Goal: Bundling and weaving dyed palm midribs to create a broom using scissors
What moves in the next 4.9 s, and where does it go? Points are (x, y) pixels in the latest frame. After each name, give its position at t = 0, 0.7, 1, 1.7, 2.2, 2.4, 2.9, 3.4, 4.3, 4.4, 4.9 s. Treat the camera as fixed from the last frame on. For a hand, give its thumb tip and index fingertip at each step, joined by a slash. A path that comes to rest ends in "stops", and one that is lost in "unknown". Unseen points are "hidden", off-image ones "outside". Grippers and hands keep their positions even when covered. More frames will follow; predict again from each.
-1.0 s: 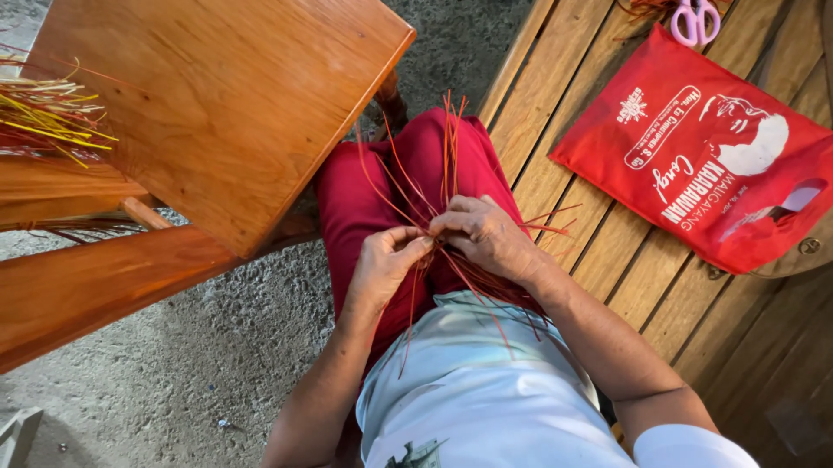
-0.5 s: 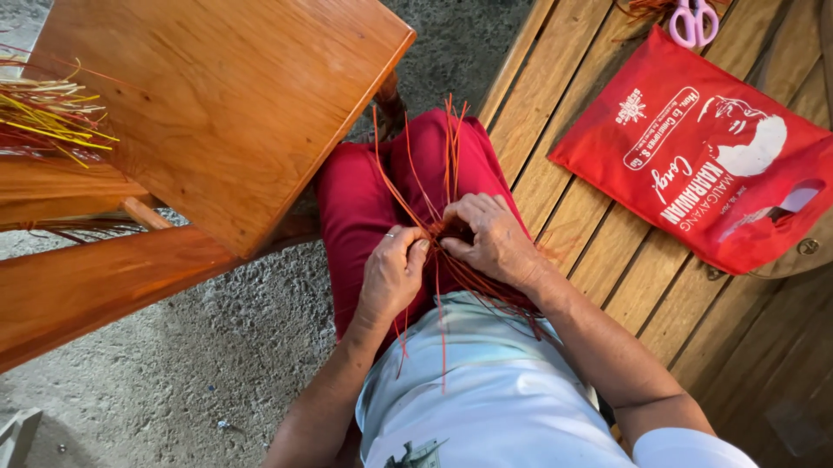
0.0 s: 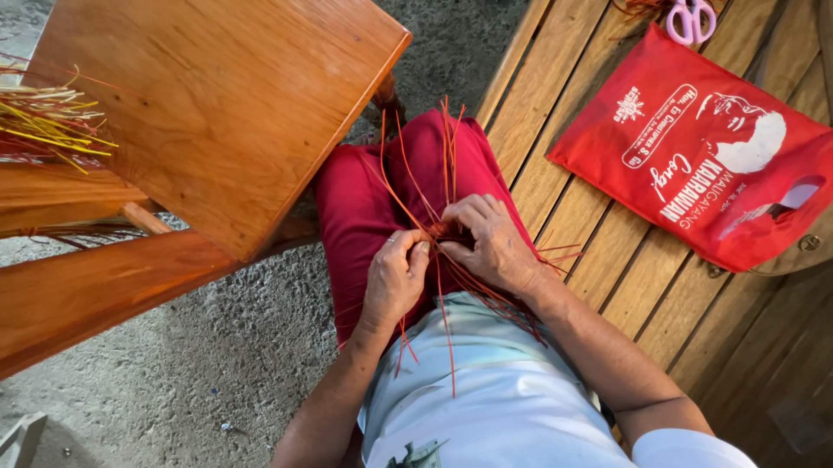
left hand: (426, 245)/(424, 236) (422, 248)/(422, 240) (425, 247)/(420, 241) (423, 246)/(419, 239) (415, 238)/(413, 230) (417, 237)/(416, 230) (421, 241)/(420, 234) (420, 241)/(416, 237) (410, 237)/(404, 234) (406, 235)/(401, 231) (414, 238)/(414, 235)
right hand: (437, 249)/(441, 220) (424, 243)/(425, 241) (421, 226)/(419, 227) (420, 242)/(420, 239) (429, 251)/(420, 241) (428, 242)/(424, 237) (420, 237)/(423, 235) (429, 243)/(442, 236) (423, 289)/(448, 214) (450, 289)/(452, 225) (457, 272)/(439, 237)

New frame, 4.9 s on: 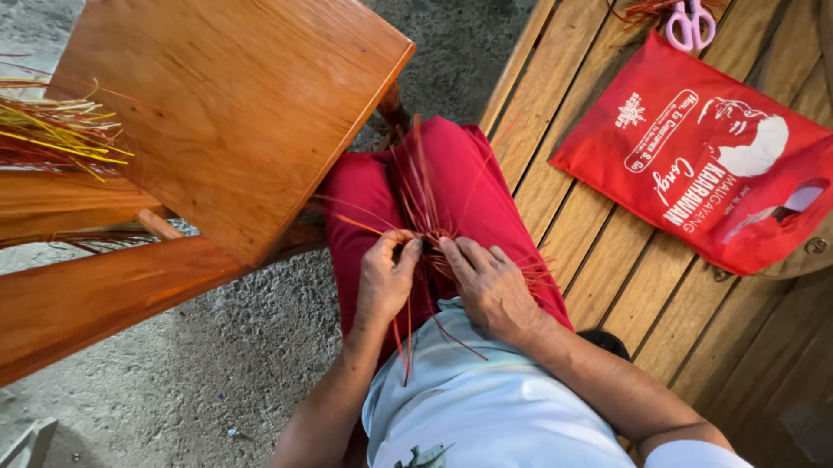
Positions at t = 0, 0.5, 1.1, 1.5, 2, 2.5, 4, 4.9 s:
woven bundle of red-orange palm midribs: (431, 242) (448, 245) (443, 243) (446, 240) (449, 248) (440, 238) stops
left hand: (415, 243)/(416, 240) (431, 241)/(427, 236) (434, 245)/(427, 242) (440, 239)/(431, 233) (435, 245)/(432, 241) (426, 234)/(425, 228) (420, 245)/(420, 228) (419, 242)/(422, 244)
right hand: (459, 275)/(441, 241) (499, 296)/(491, 263) (437, 284)/(443, 266) (439, 267)/(433, 254) (457, 297)/(461, 283) (449, 279)/(441, 262) (456, 264)/(441, 260) (454, 267)/(443, 258)

